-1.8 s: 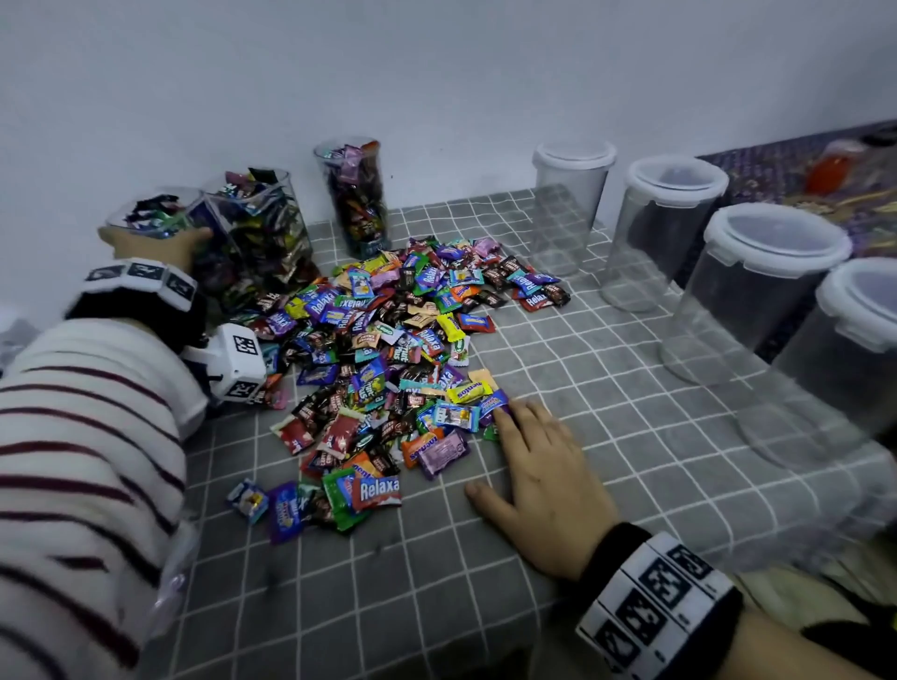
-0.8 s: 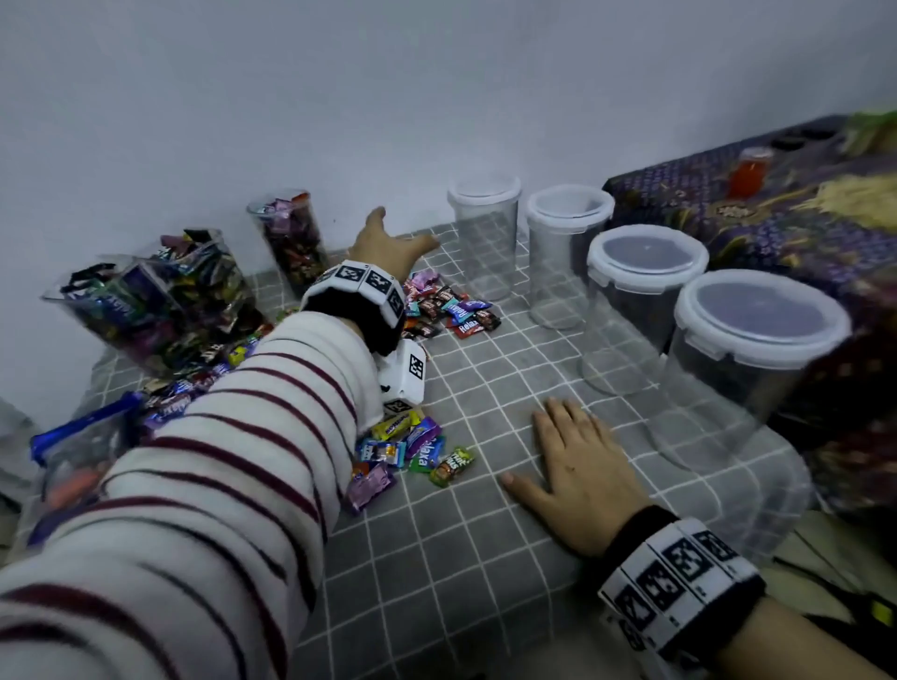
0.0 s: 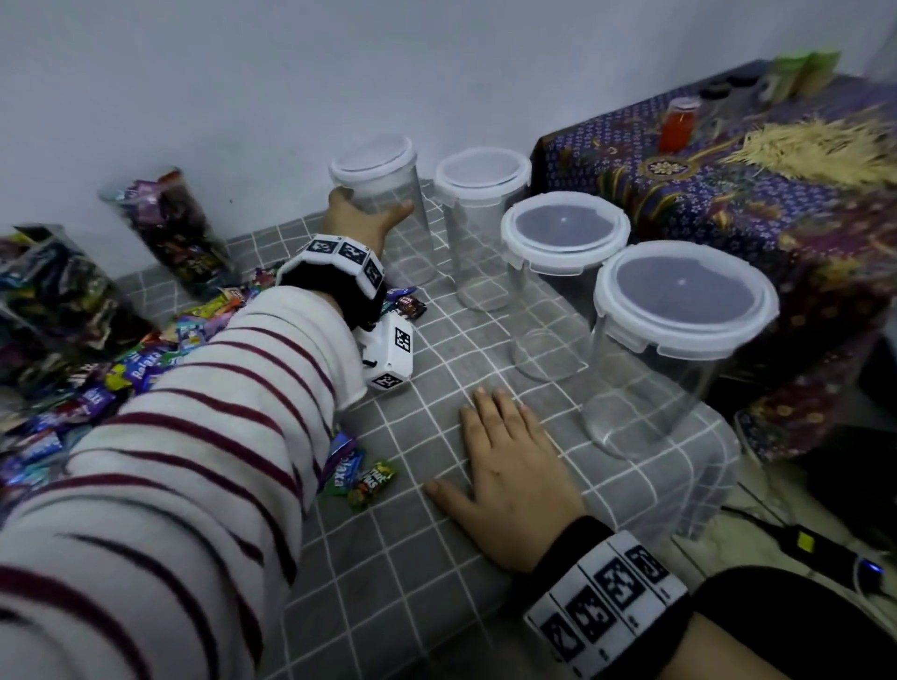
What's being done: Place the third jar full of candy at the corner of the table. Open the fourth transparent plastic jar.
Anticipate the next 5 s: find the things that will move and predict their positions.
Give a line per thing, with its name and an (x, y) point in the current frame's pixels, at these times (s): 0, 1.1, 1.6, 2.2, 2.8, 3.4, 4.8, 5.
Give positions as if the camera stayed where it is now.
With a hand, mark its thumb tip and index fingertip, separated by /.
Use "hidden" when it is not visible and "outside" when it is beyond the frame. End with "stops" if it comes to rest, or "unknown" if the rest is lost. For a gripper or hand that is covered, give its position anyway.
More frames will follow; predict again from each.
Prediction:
round transparent plastic jar: (391, 217) (188, 603) (218, 568) (201, 585) (199, 588) (170, 604) (208, 545) (174, 564)
round white clip-on lid: (373, 158) (125, 506) (173, 472) (152, 491) (143, 500) (97, 520) (71, 507) outside
left hand: (410, 204)/(357, 193) (176, 671)/(136, 500) (90, 567)/(82, 535) (64, 530)/(60, 565) (41, 530)/(15, 545) outside (176, 581)/(116, 343) outside
right hand: (427, 473)/(459, 389) (370, 494)/(410, 412) (229, 452)/(252, 408) (115, 454)/(143, 469) (133, 447)/(159, 428) (121, 446)/(211, 438) (180, 598)/(161, 463) (151, 632)/(150, 490)

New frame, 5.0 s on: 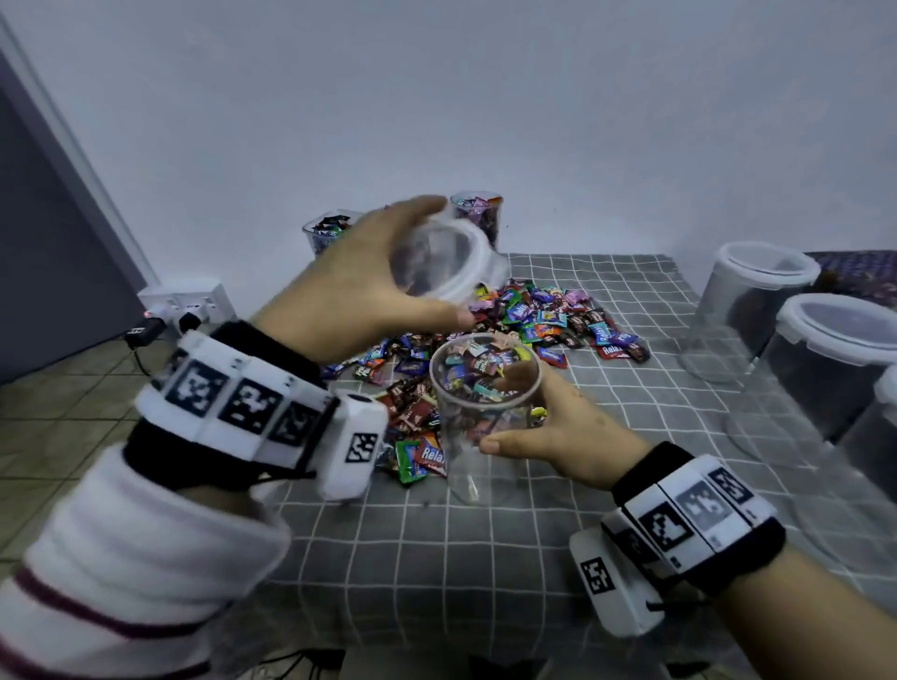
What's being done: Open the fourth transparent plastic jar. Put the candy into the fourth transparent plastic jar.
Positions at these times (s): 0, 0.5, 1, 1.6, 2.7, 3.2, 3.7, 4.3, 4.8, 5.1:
round white clip-on lid: (446, 261) (240, 433) (260, 423) stops
handful of wrapped candies: hidden hidden hidden hidden hidden (502, 336) (525, 318) (529, 255) (491, 334) (478, 355)
handful of wrapped candies: hidden hidden hidden hidden hidden (425, 336) (425, 323) (438, 279) (454, 278) (450, 282)
left hand: (477, 323)/(449, 200) (284, 469)/(254, 374) (340, 444)/(312, 352) (409, 312)/(378, 314) (426, 318)/(379, 309) (440, 344)/(420, 318) (430, 320)/(419, 319) (448, 285)/(442, 284) (459, 283)/(458, 283) (455, 288)/(454, 288)
right hand: (478, 449)/(490, 374) (483, 448)/(493, 374) (490, 452)/(496, 370) (547, 361)/(560, 323) (491, 336)/(511, 297) (494, 354)/(496, 329) (518, 324)/(512, 322) (511, 283)/(503, 269) (473, 351)/(458, 345) (470, 358)/(452, 342)

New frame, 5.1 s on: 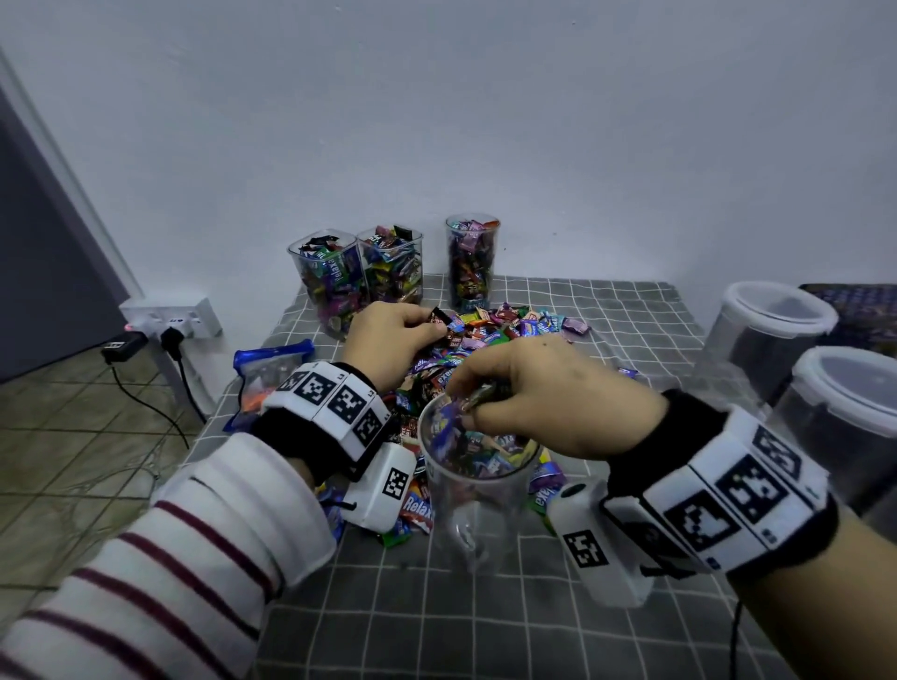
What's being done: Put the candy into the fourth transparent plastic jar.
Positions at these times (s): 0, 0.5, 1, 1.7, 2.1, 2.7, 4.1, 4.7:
round transparent plastic jar: (478, 481) (478, 481) (490, 456) (525, 412) stops
handful of wrapped candies: (462, 411) (478, 542) (494, 515) hidden hidden hidden hidden hidden
handful of wrapped candies: (439, 317) (436, 319) (448, 310) (536, 314) (533, 349) hidden hidden hidden
handful of wrapped candies: hidden hidden hidden hidden hidden hidden (592, 380) (571, 395)
handful of wrapped candies: hidden hidden hidden hidden hidden hidden (407, 385) (426, 382)
left hand: (443, 324)/(443, 322) (440, 324)/(443, 322) (455, 314)/(457, 315) (536, 312)/(547, 301) (561, 337)/(561, 310) (481, 285)/(492, 284) (413, 377)/(377, 379) (434, 389)/(413, 365)
right hand: (453, 415)/(434, 394) (463, 492)/(474, 327) (474, 481)/(511, 364) (499, 416)/(546, 327) (504, 414)/(547, 325) (507, 417)/(561, 322) (593, 379)/(620, 357) (556, 413)/(546, 388)

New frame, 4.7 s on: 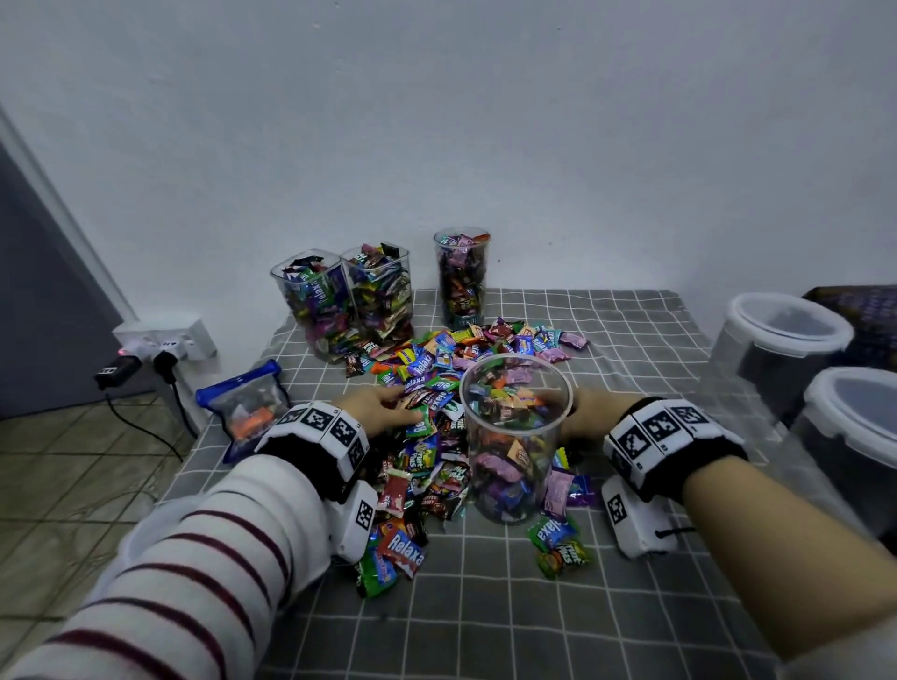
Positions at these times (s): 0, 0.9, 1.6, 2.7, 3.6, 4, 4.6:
handful of wrapped candies: (568, 416) (572, 356) (540, 350) hidden hidden hidden hidden
handful of wrapped candies: (415, 407) (431, 340) (457, 306) (520, 373) hidden hidden hidden
handful of wrapped candies: hidden hidden hidden hidden hidden (557, 505) (561, 480)
handful of wrapped candies: hidden hidden hidden hidden hidden (381, 495) (408, 493)
left hand: (422, 415)/(402, 388) (428, 344)/(430, 340) (453, 319)/(462, 309) (534, 370)/(531, 351) (385, 410)/(365, 384) (405, 529)/(349, 434) (405, 522)/(410, 462)
right hand: (552, 437)/(542, 409) (570, 373)/(566, 368) (532, 357)/(520, 348) (495, 449)/(528, 361) (533, 523)/(538, 417) (542, 554)/(534, 434) (550, 496)/(542, 444)

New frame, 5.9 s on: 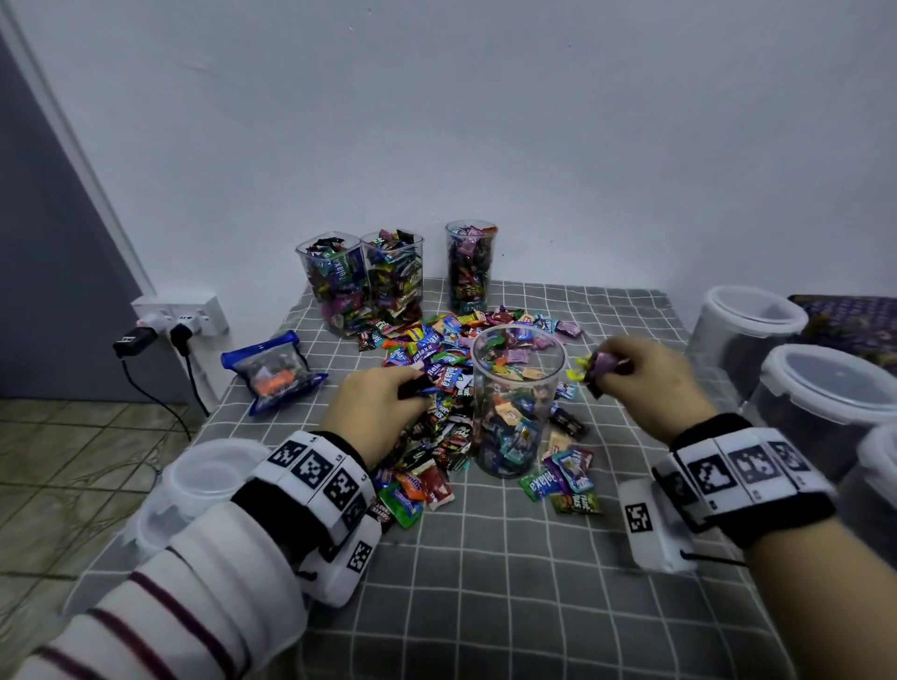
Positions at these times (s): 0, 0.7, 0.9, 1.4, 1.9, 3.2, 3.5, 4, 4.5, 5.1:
handful of wrapped candies: (597, 369) (548, 326) hidden hidden hidden hidden hidden hidden hidden hidden
handful of wrapped candies: (416, 386) (441, 335) (458, 315) (524, 323) hidden hidden hidden hidden hidden hidden
handful of wrapped candies: hidden hidden hidden hidden hidden (556, 477) (552, 473) (552, 462) (552, 458) (570, 432)
handful of wrapped candies: hidden hidden hidden hidden hidden (404, 453) (426, 453) (433, 438) (426, 426) (433, 441)
left hand: (429, 395)/(429, 376) (458, 345)/(460, 333) (474, 327)/(476, 312) (533, 341)/(540, 313) (542, 353)/(557, 330) (417, 501)/(397, 414) (433, 507)/(426, 408) (424, 442)/(435, 420) (416, 426)/(424, 429) (430, 461)/(431, 440)
right hand: (597, 381)/(586, 369) (554, 328)/(528, 307) (507, 377)/(544, 305) (507, 394)/(539, 325) (506, 398)/(528, 327) (558, 503)/(531, 417) (551, 497)/(530, 440) (555, 458)/(531, 436) (555, 451)/(532, 422) (581, 428)/(568, 423)

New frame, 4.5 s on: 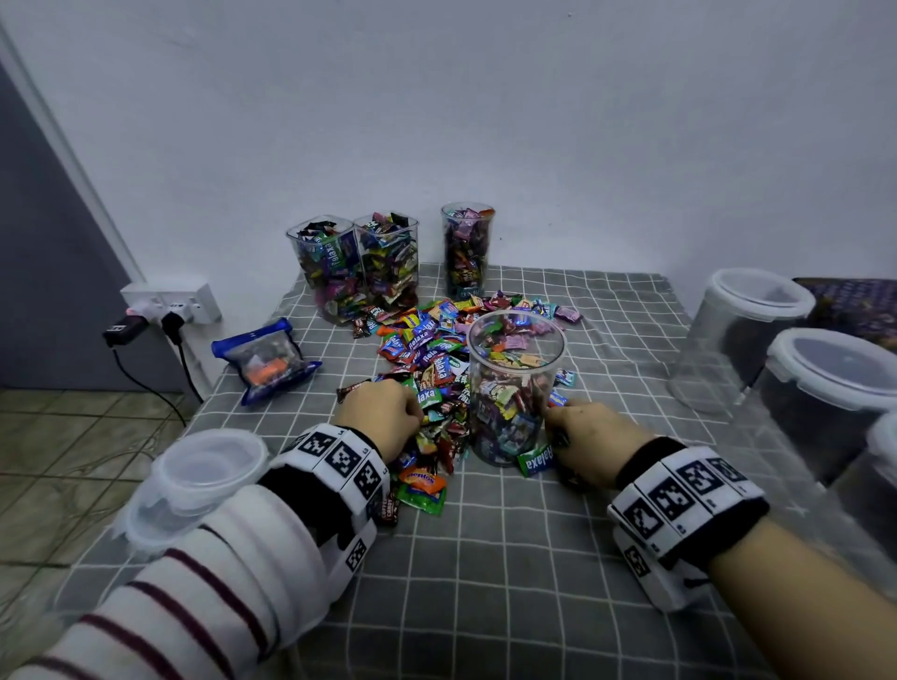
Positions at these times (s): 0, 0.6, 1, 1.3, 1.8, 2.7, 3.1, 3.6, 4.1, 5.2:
round transparent plastic jar: (512, 388) (512, 388) (512, 388) (512, 388) (512, 388) (510, 391) (512, 395) (511, 394) (519, 387) (543, 365)
handful of wrapped candies: (551, 446) (569, 420) (604, 365) (593, 285) (523, 326) hidden hidden hidden hidden hidden
handful of wrapped candies: (422, 415) (429, 430) (428, 416) (427, 410) (426, 407) (432, 273) (524, 318) hidden hidden hidden
left hand: (412, 415)/(420, 418) (426, 451)/(427, 429) (417, 420)/(431, 415) (420, 416)/(432, 409) (419, 417)/(429, 410) (444, 275)/(440, 260) (526, 316)/(533, 305) (545, 328)/(560, 321) (495, 289)/(510, 289) (406, 510)/(398, 411)
right hand: (554, 439)/(531, 410) (580, 416)/(567, 411) (615, 358)/(612, 350) (603, 270)/(598, 254) (504, 316)/(503, 291) (496, 394)/(526, 332) (502, 397)/(531, 338) (492, 396)/(529, 333) (495, 392)/(538, 332) (420, 492)/(432, 397)

